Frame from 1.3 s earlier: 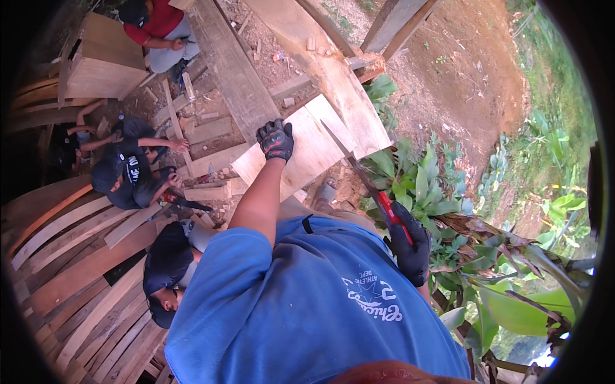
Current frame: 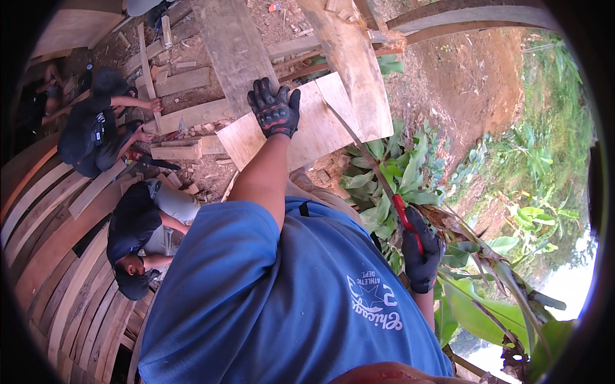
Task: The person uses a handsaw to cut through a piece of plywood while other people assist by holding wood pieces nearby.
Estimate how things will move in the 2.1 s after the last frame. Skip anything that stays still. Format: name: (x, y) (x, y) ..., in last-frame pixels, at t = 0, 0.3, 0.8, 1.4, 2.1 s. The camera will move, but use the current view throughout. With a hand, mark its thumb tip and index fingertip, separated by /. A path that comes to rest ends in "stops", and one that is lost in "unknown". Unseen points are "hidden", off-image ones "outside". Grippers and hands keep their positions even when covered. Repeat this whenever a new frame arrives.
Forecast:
curved handsaw with red handle: (385, 183) (389, 181) (380, 187) (375, 143) (354, 127)
right hand: (407, 234)/(410, 213) (413, 227)/(415, 206) (415, 219)/(416, 197) (410, 170)/(404, 155) (381, 152)/(378, 139)

